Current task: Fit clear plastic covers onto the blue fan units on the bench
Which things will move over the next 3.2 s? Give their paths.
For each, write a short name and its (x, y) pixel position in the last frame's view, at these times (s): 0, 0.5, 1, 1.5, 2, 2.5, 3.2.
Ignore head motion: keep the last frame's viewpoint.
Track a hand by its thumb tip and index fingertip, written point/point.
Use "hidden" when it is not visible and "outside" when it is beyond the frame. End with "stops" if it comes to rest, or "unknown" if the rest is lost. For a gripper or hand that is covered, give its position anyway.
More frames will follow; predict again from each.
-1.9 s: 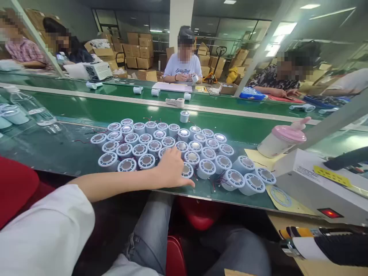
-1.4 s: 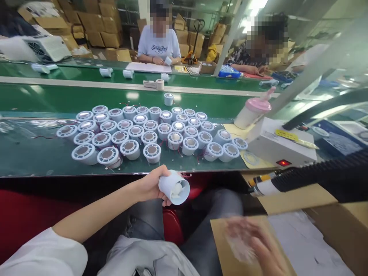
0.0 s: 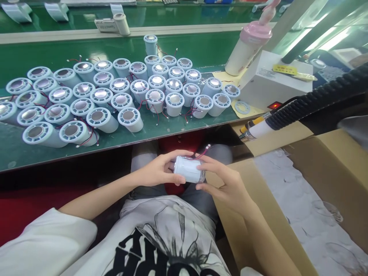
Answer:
blue fan unit: (188, 169) (189, 176) (189, 178) (189, 179) (189, 183) (190, 183) (187, 177)
clear plastic cover: (193, 170) (193, 177) (193, 179) (194, 180) (194, 184) (194, 184) (191, 178)
left hand: (185, 182)/(193, 154) (183, 194)/(198, 159) (181, 195)/(198, 161) (180, 198)/(198, 163) (178, 200)/(198, 164) (178, 200)/(197, 165) (183, 192)/(194, 160)
right hand: (196, 184)/(195, 168) (200, 187)/(199, 167) (204, 175)/(200, 168) (206, 166)/(198, 171) (209, 177)/(203, 175) (205, 164)/(196, 179) (193, 200)/(194, 171)

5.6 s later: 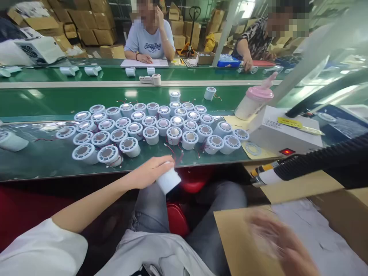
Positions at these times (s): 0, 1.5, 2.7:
blue fan unit: (168, 179) (200, 212) (199, 216)
left hand: (176, 164)/(172, 169) (195, 233)/(209, 195) (188, 237)/(208, 200)

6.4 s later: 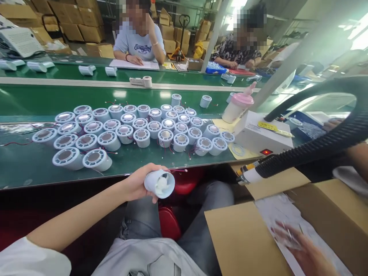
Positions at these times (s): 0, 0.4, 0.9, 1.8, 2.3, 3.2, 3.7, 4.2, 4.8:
blue fan unit: (160, 183) (183, 209) (190, 206) (191, 208) (190, 210) (203, 197) (239, 186) (231, 203) (219, 208)
clear plastic cover: (289, 236) (202, 201) (193, 208) (194, 210) (193, 213) (204, 200) (234, 189) (226, 208) (216, 214)
left hand: (162, 168)/(168, 174) (191, 201)/(192, 205) (185, 223)/(197, 194) (184, 230)/(199, 194) (178, 233)/(197, 194) (195, 210)/(207, 179) (230, 191)/(238, 175) (206, 225)/(224, 187) (196, 238)/(220, 192)
right hand: (293, 226)/(272, 223) (200, 211)/(192, 206) (202, 203)/(206, 214) (198, 229)/(201, 203) (202, 222)/(200, 202) (217, 194)/(206, 199) (246, 188)/(233, 190) (241, 203)/(229, 203) (234, 206)/(220, 210)

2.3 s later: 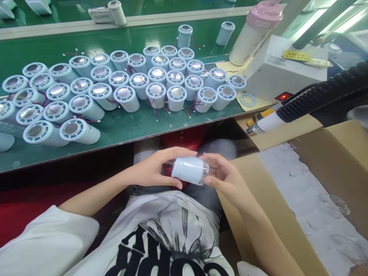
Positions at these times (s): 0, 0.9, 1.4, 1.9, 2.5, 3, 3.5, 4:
blue fan unit: (189, 170) (201, 155) (235, 140) (221, 160) (210, 169) (207, 169) (203, 165) (204, 171)
clear plastic cover: (193, 171) (204, 158) (237, 143) (225, 163) (215, 171) (211, 171) (206, 166) (206, 172)
left hand: (179, 190)/(197, 153) (195, 168)/(207, 136) (232, 145)/(242, 128) (207, 181)/(229, 140) (197, 193)/(224, 146) (193, 187)/(224, 154) (200, 181)/(213, 147) (195, 185)/(213, 148)
right hand: (202, 178)/(201, 160) (219, 150)/(206, 156) (250, 139)/(234, 144) (248, 155)/(232, 156) (240, 159)/(222, 164) (231, 151)/(213, 166) (208, 185)/(225, 154) (210, 185)/(213, 157)

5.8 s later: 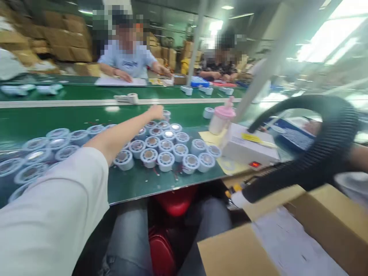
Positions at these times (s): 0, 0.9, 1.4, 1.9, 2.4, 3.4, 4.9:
blue fan unit: (123, 159) (130, 199) (158, 247) (169, 241) (176, 235) (176, 251) (176, 254)
clear plastic cover: hidden (219, 263) (182, 240) (172, 249) (177, 242) (178, 256) (179, 259)

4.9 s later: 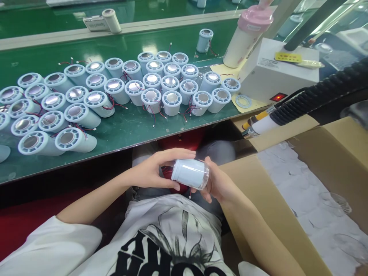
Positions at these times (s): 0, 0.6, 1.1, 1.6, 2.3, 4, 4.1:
blue fan unit: (189, 173) (207, 157) (236, 141) (233, 161) (227, 163) (168, 28) (168, 28)
blue fan unit: (152, 100) (152, 100) (152, 100) (152, 100) hidden (153, 149) (171, 167)
clear plastic cover: (193, 175) (210, 159) (239, 144) (237, 164) (229, 165) (168, 29) (168, 29)
clear plastic cover: hidden hidden hidden hidden hidden (227, 180) (202, 175)
left hand: (178, 191)/(195, 157) (197, 172)/(212, 138) (225, 149)/(236, 130) (214, 176)/(230, 147) (201, 171)/(213, 146) (154, 128)/(161, 140) (177, 150)/(179, 161)
right hand: (201, 153)/(188, 175) (213, 150)/(200, 162) (231, 141)/(220, 146) (235, 164)/(230, 157) (216, 179)/(215, 152) (227, 184)/(219, 168) (203, 186)/(195, 168)

